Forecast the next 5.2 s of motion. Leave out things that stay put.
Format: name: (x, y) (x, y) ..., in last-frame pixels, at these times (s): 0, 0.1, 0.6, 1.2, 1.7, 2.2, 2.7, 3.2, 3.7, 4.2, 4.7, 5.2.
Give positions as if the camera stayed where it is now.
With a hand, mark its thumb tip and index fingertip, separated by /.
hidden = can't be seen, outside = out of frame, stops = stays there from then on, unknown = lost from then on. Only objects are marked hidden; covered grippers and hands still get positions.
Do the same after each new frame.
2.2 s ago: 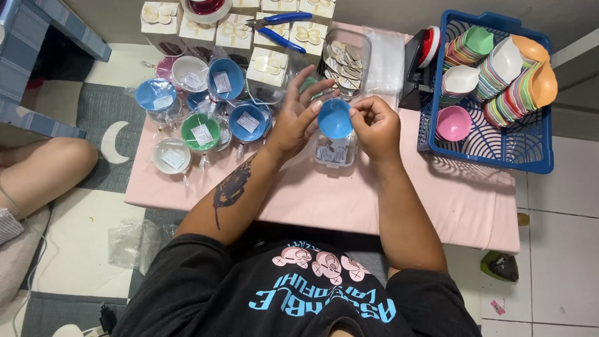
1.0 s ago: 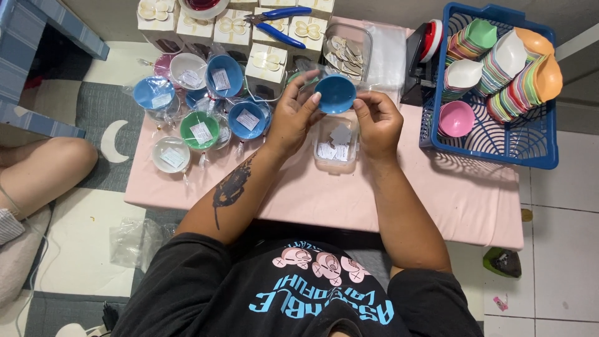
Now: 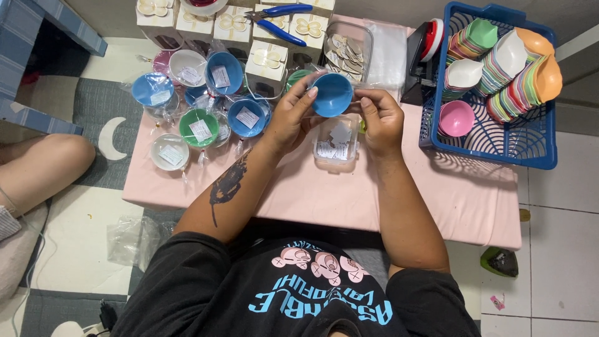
small blue bowl: (331, 95) (329, 96) (318, 85) (317, 86) (316, 86) (310, 84) (315, 86) (320, 91) (320, 91) (320, 91) (323, 92) (337, 88)
clear plastic bag: (334, 93) (333, 93) (327, 83) (325, 84) (324, 84) (320, 82) (325, 86) (329, 91) (329, 91) (328, 91) (330, 92) (337, 88)
small white printed label: hidden hidden hidden hidden (343, 132) (370, 93) (368, 92) (357, 96) (350, 98) (339, 96) (323, 100) (334, 96)
left hand: (315, 89)/(320, 71) (316, 90)/(319, 70) (302, 84)/(305, 64) (304, 84)/(306, 66) (303, 83)/(305, 67) (295, 81)/(297, 65) (301, 84)/(304, 68) (318, 94)/(312, 72) (319, 94)/(311, 72) (318, 93)/(309, 71) (321, 95)/(312, 71) (324, 101)/(315, 71)
right hand: (366, 96)/(359, 92) (368, 97)/(360, 92) (381, 90)/(376, 86) (337, 139)/(346, 125) (341, 127)/(343, 127) (381, 95)/(379, 93) (375, 97)/(386, 89) (367, 101)/(374, 94) (363, 104)/(365, 98) (355, 112)/(355, 93) (354, 110)/(357, 99) (361, 99)/(359, 99)

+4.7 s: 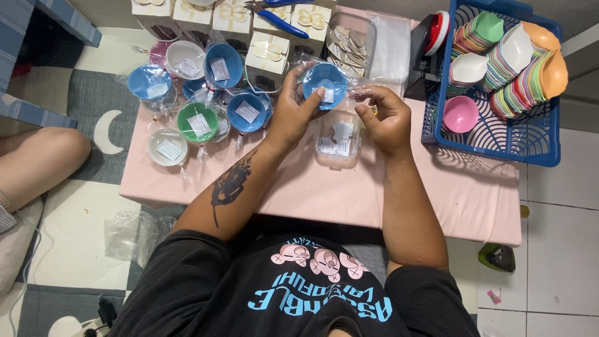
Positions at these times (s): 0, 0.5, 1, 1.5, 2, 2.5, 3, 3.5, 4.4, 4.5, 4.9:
small blue bowl: (325, 86) (339, 82) (340, 87) (344, 93) (341, 98) (341, 97) (333, 102) (328, 101) (331, 105) (332, 105) (336, 107)
clear plastic bag: (332, 86) (339, 82) (340, 85) (343, 90) (341, 95) (341, 97) (337, 102) (340, 102) (346, 104) (347, 104) (350, 107)
small white printed label: (325, 95) (336, 90) (338, 91) (341, 94) (339, 98) (339, 98) (333, 102) (332, 103) (331, 104) (332, 104) hidden
left hand: (323, 89)/(314, 65) (327, 95)/(317, 64) (334, 106)/(321, 63) (337, 106)/(328, 66) (328, 98)/(330, 71) (348, 114)/(326, 68) (342, 121)/(341, 77) (336, 114)/(337, 76) (347, 122)/(335, 80) (348, 122)/(338, 81) (348, 123)/(346, 86)
right hand: (357, 105)/(360, 94) (364, 94)/(362, 94) (369, 93)/(369, 91) (363, 95)/(364, 91) (366, 92)/(361, 90) (367, 93)/(364, 90) (358, 96)/(353, 95) (372, 91)/(365, 95) (349, 117)/(347, 86) (349, 119)/(350, 83) (344, 117)/(348, 86)

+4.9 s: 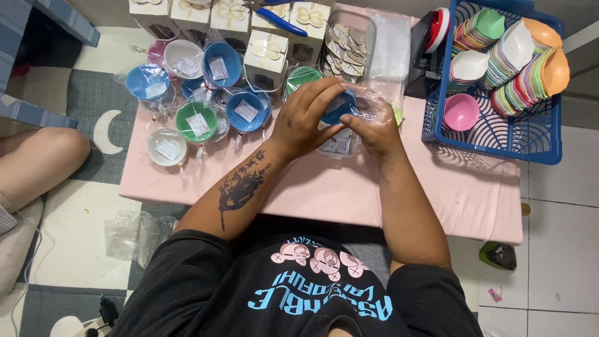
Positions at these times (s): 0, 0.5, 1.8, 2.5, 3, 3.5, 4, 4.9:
small blue bowl: (336, 105) (333, 101) (326, 103) (320, 103) (316, 102) (317, 104) (319, 105) (323, 104)
clear plastic bag: (350, 105) (344, 100) (336, 104) (332, 104) (329, 105) stops
left hand: (347, 121)/(345, 84) (340, 113)/(343, 80) (329, 117)/(343, 87) (328, 112)/(340, 95) (325, 111)/(329, 97) (328, 117)/(333, 101) (330, 115)/(335, 100) (334, 109)/(342, 95)
right hand: (344, 116)/(348, 84) (352, 102)/(352, 82) (351, 101)/(352, 96) (349, 104)/(349, 100) (338, 127)/(350, 87) (330, 121)/(329, 108) (336, 113)/(335, 112) (348, 102)/(346, 102)

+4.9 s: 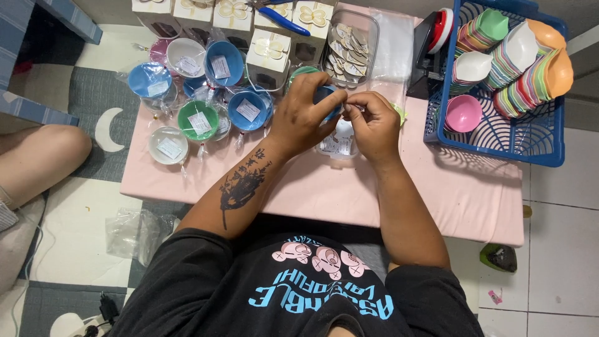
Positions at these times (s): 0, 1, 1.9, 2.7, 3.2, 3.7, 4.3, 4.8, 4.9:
small blue bowl: (325, 103) (325, 113) stops
left hand: (336, 109)/(345, 94) (340, 119)/(344, 104) (337, 114)/(342, 109) (336, 113)/(338, 108) (340, 120)/(342, 110) (338, 117)/(342, 108) (337, 110)/(341, 105) (338, 118)/(347, 96) (338, 118)/(348, 97)
right hand: (351, 101)/(348, 102) (344, 110)/(340, 117) (345, 111)/(346, 110) (343, 113)/(344, 112) (346, 115)/(347, 113) (346, 114)/(349, 110) (342, 108)/(345, 107) (343, 111)/(350, 110) (344, 111)/(350, 111)

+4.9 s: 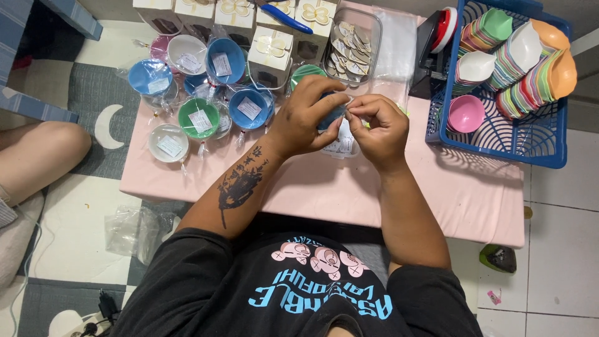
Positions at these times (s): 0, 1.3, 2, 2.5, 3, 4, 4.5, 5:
small blue bowl: (328, 110) (325, 115) (330, 102) (329, 100) (330, 104) (339, 93) (338, 86) (335, 89)
clear plastic bag: (332, 110) (330, 115) (332, 103) (333, 101) (333, 105) (341, 94) (338, 85) (335, 87)
left hand: (340, 118)/(351, 96) (339, 118)/(338, 114) (345, 120)/(349, 87) (340, 107)/(345, 83) (340, 107)/(347, 91) (349, 115)/(342, 82) (330, 97)/(329, 61) (330, 105)/(329, 60)
right hand: (347, 110)/(353, 110) (341, 117)/(348, 105) (348, 109)/(352, 109) (352, 106)/(358, 97) (354, 110)/(353, 108) (362, 103)/(366, 102) (356, 114)/(358, 110) (358, 104)/(362, 101)

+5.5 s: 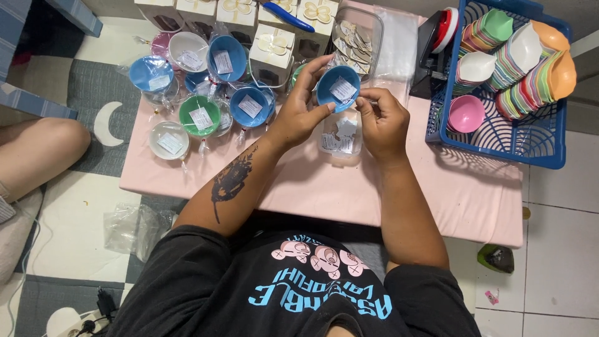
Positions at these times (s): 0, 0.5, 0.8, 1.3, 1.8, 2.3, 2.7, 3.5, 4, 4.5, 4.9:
small blue bowl: (338, 88) (359, 73) (334, 93) (329, 105) (332, 101) (333, 105) (332, 111) (331, 102) (337, 94) (327, 109) (325, 126)
clear plastic bag: (338, 86) (359, 72) (335, 93) (331, 106) (336, 101) (336, 105) (334, 111) (335, 104) (339, 96) (330, 110) (326, 125)
small white printed label: (343, 89) (353, 75) (329, 96) (327, 113) hidden hidden hidden hidden hidden hidden hidden
left hand: (335, 106)/(331, 59) (316, 89)/(313, 51) (330, 97)/(327, 62) (347, 118)/(349, 86) (340, 109)/(342, 91) (309, 82)/(323, 120) (346, 119)/(353, 97) (350, 117)/(352, 100) (346, 108)/(342, 95) (346, 112)/(347, 97) (346, 123)/(341, 109)
right hand: (359, 98)/(361, 94) (374, 93)/(374, 94) (358, 105)/(358, 103) (351, 112)/(354, 112) (356, 99)/(354, 99) (353, 103)/(353, 106) (351, 107)/(351, 108) (354, 102)/(355, 101) (356, 101)/(358, 99) (346, 109)/(346, 113) (344, 112)/(342, 116)

